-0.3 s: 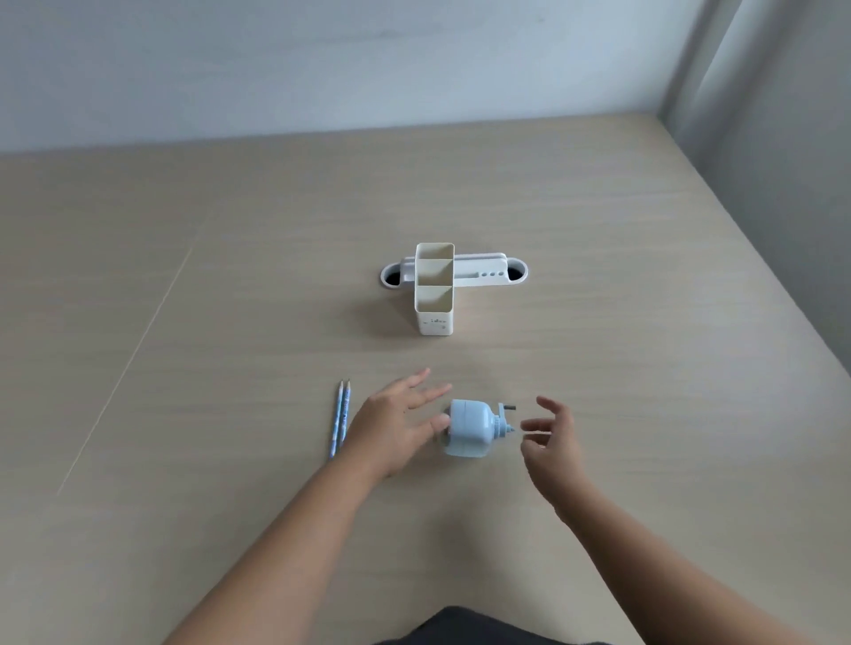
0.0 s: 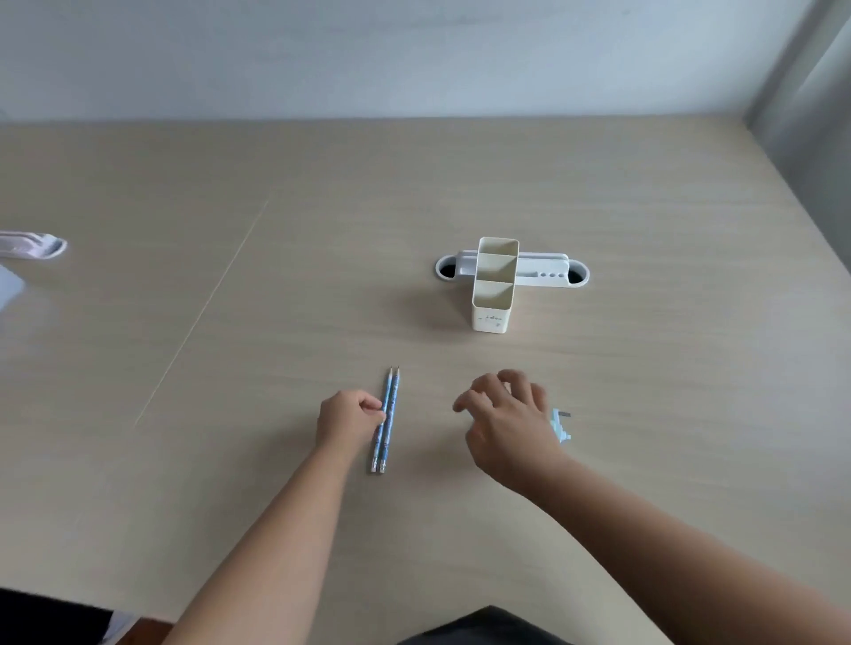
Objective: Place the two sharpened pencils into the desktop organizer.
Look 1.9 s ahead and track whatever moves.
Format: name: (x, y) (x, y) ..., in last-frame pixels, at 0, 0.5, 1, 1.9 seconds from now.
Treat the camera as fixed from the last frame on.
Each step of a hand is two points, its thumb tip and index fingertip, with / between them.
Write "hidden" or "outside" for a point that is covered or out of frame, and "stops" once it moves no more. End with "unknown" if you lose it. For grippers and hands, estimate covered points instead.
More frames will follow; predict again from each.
blue patterned pencil: (382, 420) (370, 415) (382, 400) (466, 286)
blue patterned pencil: (390, 420) (388, 418) (417, 371) (476, 266)
left hand: (379, 418)/(383, 412) (381, 418)/(373, 416) (390, 401)/(388, 387) (475, 293)/(475, 303)
right hand: (484, 430)/(464, 409) (396, 399)/(405, 400) (418, 363)/(422, 362) (486, 277)/(473, 272)

